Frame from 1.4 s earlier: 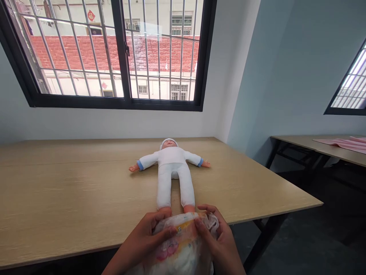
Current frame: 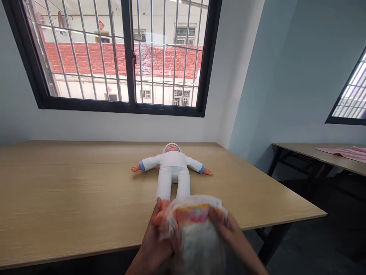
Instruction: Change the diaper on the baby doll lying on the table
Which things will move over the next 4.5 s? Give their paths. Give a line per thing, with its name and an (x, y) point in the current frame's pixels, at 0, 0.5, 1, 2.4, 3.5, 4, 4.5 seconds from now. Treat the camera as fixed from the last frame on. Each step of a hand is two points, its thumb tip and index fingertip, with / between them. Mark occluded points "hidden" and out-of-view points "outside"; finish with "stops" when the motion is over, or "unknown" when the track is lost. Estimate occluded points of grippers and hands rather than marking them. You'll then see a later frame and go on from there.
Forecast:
baby doll in white outfit: (173, 168) (170, 165) (169, 159) (175, 167) stops
white diaper with colorful waistband: (196, 233) (251, 146) (230, 189) (176, 190) (178, 202) (178, 202) (177, 196)
left hand: (164, 196)/(178, 205) (155, 171)/(179, 183) (162, 134)/(180, 142) (168, 192)/(192, 203) (171, 203)/(173, 186) (158, 199)/(164, 201) (160, 193)/(165, 196)
right hand: (211, 208)/(201, 205) (254, 146)/(252, 148) (228, 217)/(216, 201) (186, 231)/(173, 216) (189, 198)/(193, 177) (204, 202)/(188, 189) (193, 197)/(186, 198)

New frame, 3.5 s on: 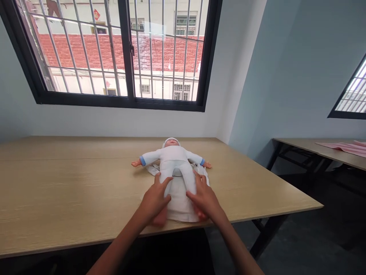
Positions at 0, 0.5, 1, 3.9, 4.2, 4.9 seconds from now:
white diaper with colorful waistband: (178, 195) (178, 195) (177, 190) (175, 163) stops
left hand: (171, 196)/(173, 180) (158, 192)/(164, 194) (160, 186)/(165, 189) unknown
right hand: (188, 191)/(193, 171) (204, 195)/(187, 183) (193, 191)/(185, 191) (187, 157)/(191, 157) unknown

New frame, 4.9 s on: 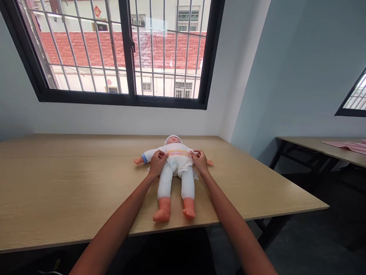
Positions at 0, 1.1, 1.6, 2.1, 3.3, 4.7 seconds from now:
left hand: (167, 154)/(165, 157) (196, 168)/(197, 168) (194, 170)/(195, 173) (194, 171)/(196, 165) (192, 171)/(194, 162) (202, 172)/(193, 167)
right hand: (191, 152)/(194, 152) (193, 168)/(194, 163) (196, 161)/(197, 161) (196, 160)/(196, 156) (193, 163)/(193, 155) (200, 155)/(202, 152)

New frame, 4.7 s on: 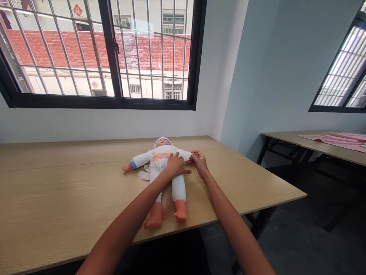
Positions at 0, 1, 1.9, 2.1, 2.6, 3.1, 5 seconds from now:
left hand: (192, 172)/(184, 169) (189, 167)/(186, 162) (190, 166)/(187, 162) (190, 167)/(186, 163) (190, 167)/(188, 168) (191, 173)/(189, 177) unknown
right hand: (190, 156)/(192, 153) (191, 154)/(194, 153) (191, 155)/(193, 152) (191, 154)/(193, 152) (191, 153)/(195, 154) (178, 158)/(181, 158) (135, 180)/(143, 178)

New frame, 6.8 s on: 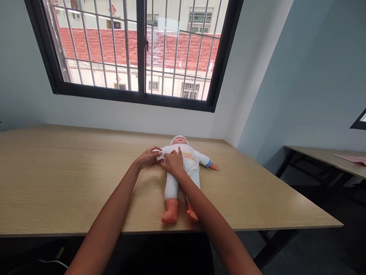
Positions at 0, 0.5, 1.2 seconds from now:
left hand: (163, 154)/(161, 152) (169, 154)/(169, 153) (176, 160)/(178, 154)
right hand: (161, 160)/(164, 160) (170, 152)/(168, 150) (181, 150)/(180, 156)

